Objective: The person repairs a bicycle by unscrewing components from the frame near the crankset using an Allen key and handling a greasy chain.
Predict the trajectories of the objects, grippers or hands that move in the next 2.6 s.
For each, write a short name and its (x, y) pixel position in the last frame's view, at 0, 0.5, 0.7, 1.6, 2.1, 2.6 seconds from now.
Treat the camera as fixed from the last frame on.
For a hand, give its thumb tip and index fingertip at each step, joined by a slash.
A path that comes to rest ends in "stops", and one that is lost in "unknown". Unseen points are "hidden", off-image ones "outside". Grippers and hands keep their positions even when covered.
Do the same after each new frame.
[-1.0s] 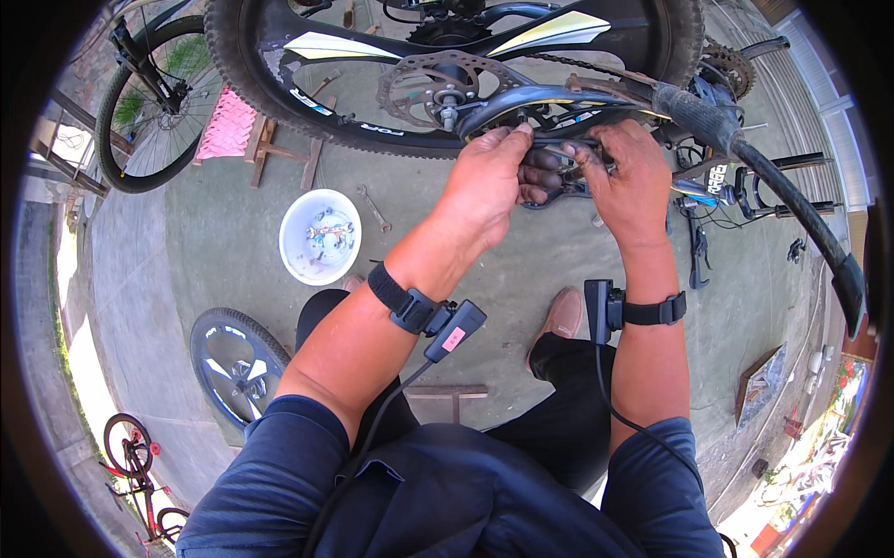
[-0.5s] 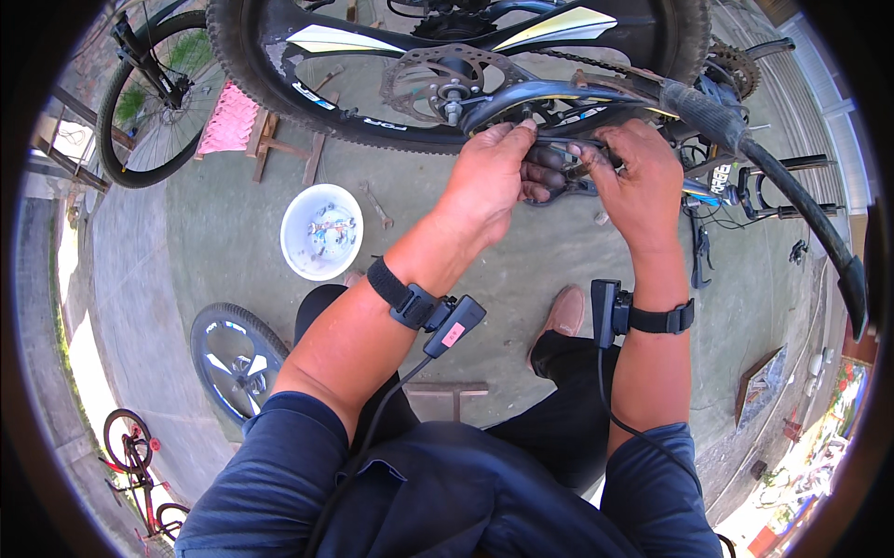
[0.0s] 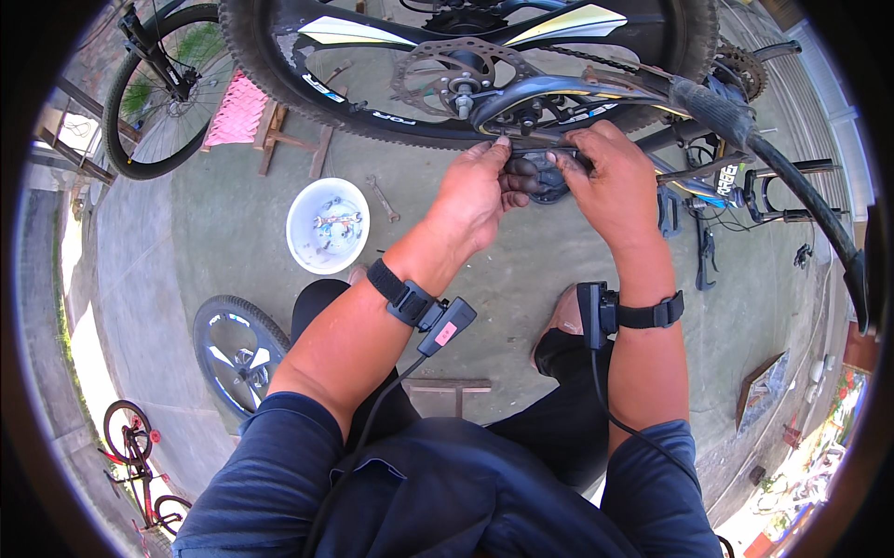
right hand: (562, 158)/(573, 142) (555, 151)/(567, 139) stops

